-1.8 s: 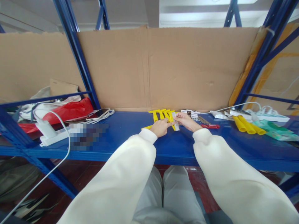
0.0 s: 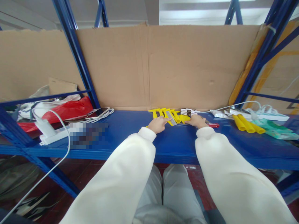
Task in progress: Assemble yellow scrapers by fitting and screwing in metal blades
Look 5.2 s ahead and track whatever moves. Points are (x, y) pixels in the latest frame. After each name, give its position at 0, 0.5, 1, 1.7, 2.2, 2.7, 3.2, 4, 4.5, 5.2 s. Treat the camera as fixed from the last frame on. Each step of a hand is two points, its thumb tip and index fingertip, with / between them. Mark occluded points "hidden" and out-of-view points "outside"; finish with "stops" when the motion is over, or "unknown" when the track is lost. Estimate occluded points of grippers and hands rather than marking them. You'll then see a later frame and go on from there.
yellow blade clamp plate: (187, 118) (188, 118) (189, 109) (182, 112) (172, 116) (171, 119) stops
left hand: (165, 122)/(170, 118) (165, 122)/(170, 118) (165, 122)/(170, 117) (166, 123)/(170, 116) (166, 123)/(167, 112) (166, 124)/(168, 112) (166, 124)/(168, 112) (166, 124)/(169, 111) (167, 123)/(170, 118) (167, 123)/(170, 118)
right hand: (184, 121)/(188, 121) (188, 119)/(190, 117) (188, 107)/(188, 109) (179, 113)/(181, 111) (169, 115)/(174, 117) (169, 118)/(173, 120) (168, 119)/(173, 120) (169, 120)/(175, 115) (177, 115)/(179, 112) (196, 120)/(192, 118)

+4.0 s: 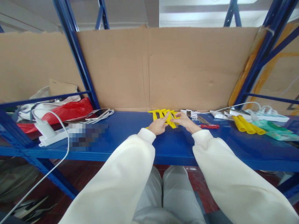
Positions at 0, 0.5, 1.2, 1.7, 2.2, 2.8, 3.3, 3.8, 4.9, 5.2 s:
metal scraper blade: hidden (175, 121) (174, 121) (175, 121) (176, 122) (179, 127) (179, 128) (180, 127) hidden hidden
yellow blade clamp plate: (171, 120) (172, 121) (172, 121) (172, 122) (174, 123) (176, 126) (176, 126) (176, 126) (172, 121) (171, 122)
left hand: (166, 125)/(169, 112) (166, 124)/(170, 119) (167, 124)/(170, 119) (167, 125)/(170, 119) (168, 125)/(173, 121) (170, 126)/(175, 123) (169, 127)/(176, 124) (168, 127)/(176, 124) (166, 123)/(169, 116) (164, 124)/(167, 115)
right hand: (169, 121)/(175, 116) (177, 116)/(178, 113) (196, 121)/(192, 119) (194, 120)/(193, 121) (191, 123)/(193, 121) (173, 117)/(174, 118) (174, 118)/(173, 120) (173, 118)/(172, 119) (170, 122)/(170, 123) (170, 123)/(170, 124)

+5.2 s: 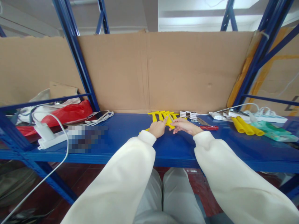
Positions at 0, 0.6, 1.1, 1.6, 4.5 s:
right hand: (169, 125)/(169, 126) (171, 120)/(172, 123) (199, 120)/(202, 121) (199, 122)/(199, 122) (195, 123)/(194, 121)

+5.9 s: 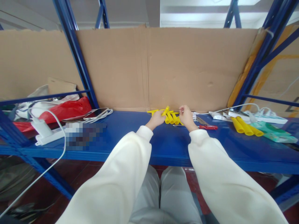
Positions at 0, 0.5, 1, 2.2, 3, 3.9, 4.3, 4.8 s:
right hand: (180, 111)/(177, 109) (171, 115)/(171, 113) (170, 115)/(171, 114) (168, 116)/(171, 114) (168, 116)/(171, 114) (169, 115)/(170, 117) (169, 113)/(170, 115) (170, 111)/(170, 113)

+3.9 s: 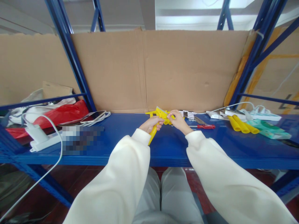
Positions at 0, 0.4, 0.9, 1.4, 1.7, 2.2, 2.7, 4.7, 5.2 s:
yellow scraper handle: (155, 129) (153, 127) (152, 122) stops
yellow blade clamp plate: (161, 113) (161, 111) (160, 109) (160, 109) (161, 110) (161, 111) (162, 112) (155, 114) (155, 114)
red-handled screwdriver: (200, 127) (200, 127) (200, 127) (200, 127) (200, 127) (200, 127) (200, 127) hidden (189, 127)
left hand: (164, 121)/(162, 119) (164, 120)/(162, 117) (164, 118)/(159, 116) (164, 118)/(159, 117) (162, 119)/(161, 118) (162, 120)/(161, 119) (163, 120)/(161, 119) (157, 123)/(158, 120) (158, 123)/(157, 120)
right hand: (167, 116)/(169, 118) (168, 114)/(168, 116) (168, 111)/(168, 114) (167, 112)/(168, 115) (167, 113)/(168, 116) (167, 115)/(167, 117) (166, 115)/(168, 111) unknown

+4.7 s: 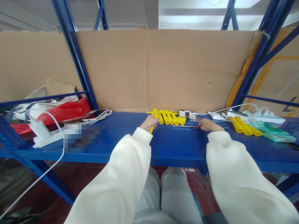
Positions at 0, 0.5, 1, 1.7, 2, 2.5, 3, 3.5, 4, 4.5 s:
red-handled screwdriver: hidden (191, 127) (191, 122) (189, 122) (189, 122) (189, 122) (189, 121) (185, 121) stops

